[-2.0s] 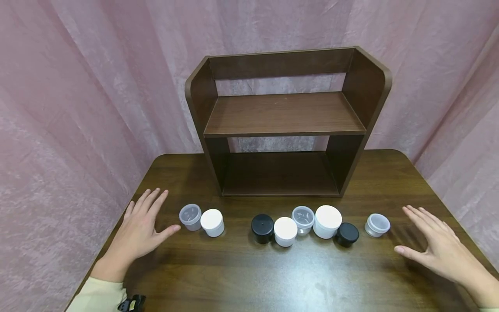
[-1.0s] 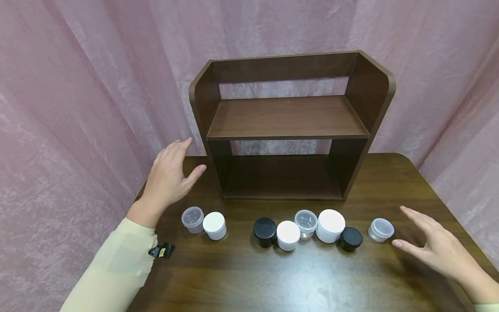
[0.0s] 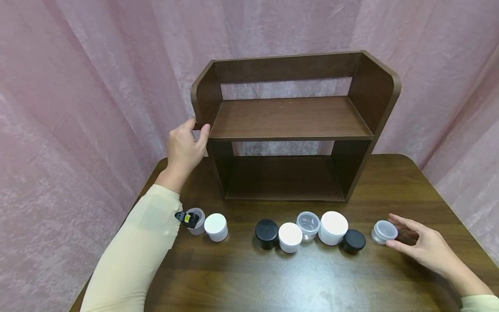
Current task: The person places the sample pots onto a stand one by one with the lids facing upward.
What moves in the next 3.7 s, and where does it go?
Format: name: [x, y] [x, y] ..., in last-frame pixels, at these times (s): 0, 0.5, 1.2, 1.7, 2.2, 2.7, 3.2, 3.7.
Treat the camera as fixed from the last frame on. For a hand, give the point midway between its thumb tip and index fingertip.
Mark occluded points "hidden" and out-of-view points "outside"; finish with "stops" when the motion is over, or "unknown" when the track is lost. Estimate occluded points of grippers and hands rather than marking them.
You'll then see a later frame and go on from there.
small translucent plastic pot: [384, 232] [383, 233] [384, 229] [378, 217] [371, 212] [357, 206] [332, 196] [299, 183]
right hand: [385, 229] [380, 229] [380, 226] [375, 214] [367, 210] [353, 203] [330, 193] [298, 180]

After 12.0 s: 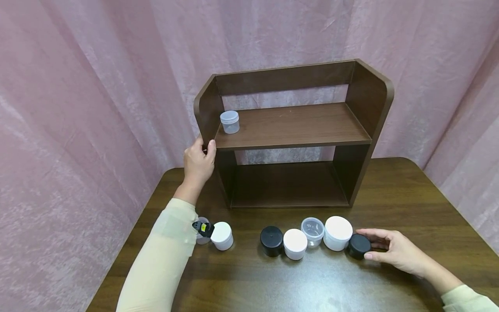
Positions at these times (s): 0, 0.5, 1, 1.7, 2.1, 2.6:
small black pot: [359, 245] [359, 245] [360, 243] [364, 234] [367, 223] [360, 207]
right hand: [358, 243] [358, 242] [360, 239] [363, 229] [366, 217] [359, 203]

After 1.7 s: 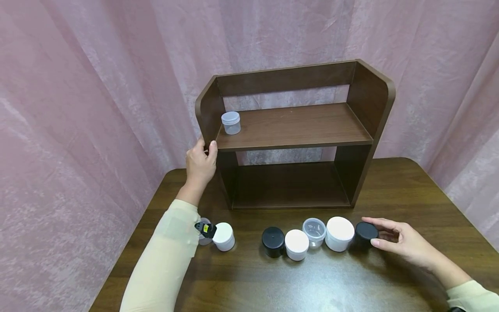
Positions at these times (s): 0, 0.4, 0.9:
small black pot: [366, 235] [369, 223] [362, 207]
right hand: [365, 229] [367, 218] [361, 203]

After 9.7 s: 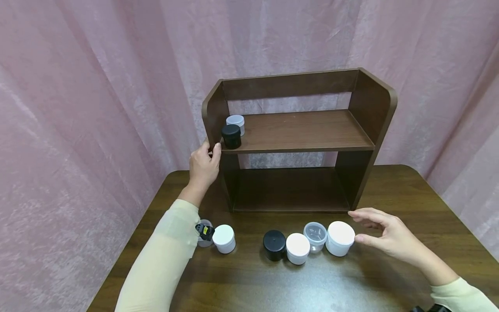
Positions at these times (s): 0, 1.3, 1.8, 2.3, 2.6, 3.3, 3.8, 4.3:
large white pot: [340, 238] [341, 238] [341, 238] [344, 235] [344, 233] [339, 217] [327, 203] [314, 183]
right hand: [350, 226] [339, 238] [338, 237] [342, 230] [342, 226] [340, 212] [328, 197] [316, 176]

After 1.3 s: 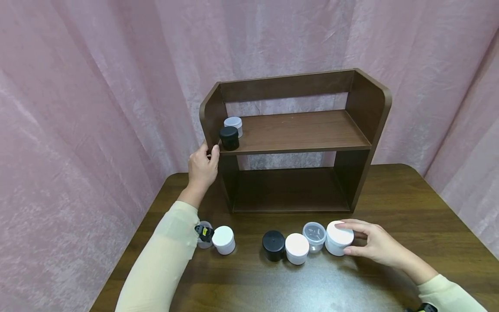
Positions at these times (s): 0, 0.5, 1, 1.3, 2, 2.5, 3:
large white pot: [339, 237] [339, 238] [342, 234] [342, 232] [336, 216] [324, 203] [310, 183]
right hand: [338, 237] [336, 236] [340, 229] [340, 226] [337, 211] [325, 196] [312, 176]

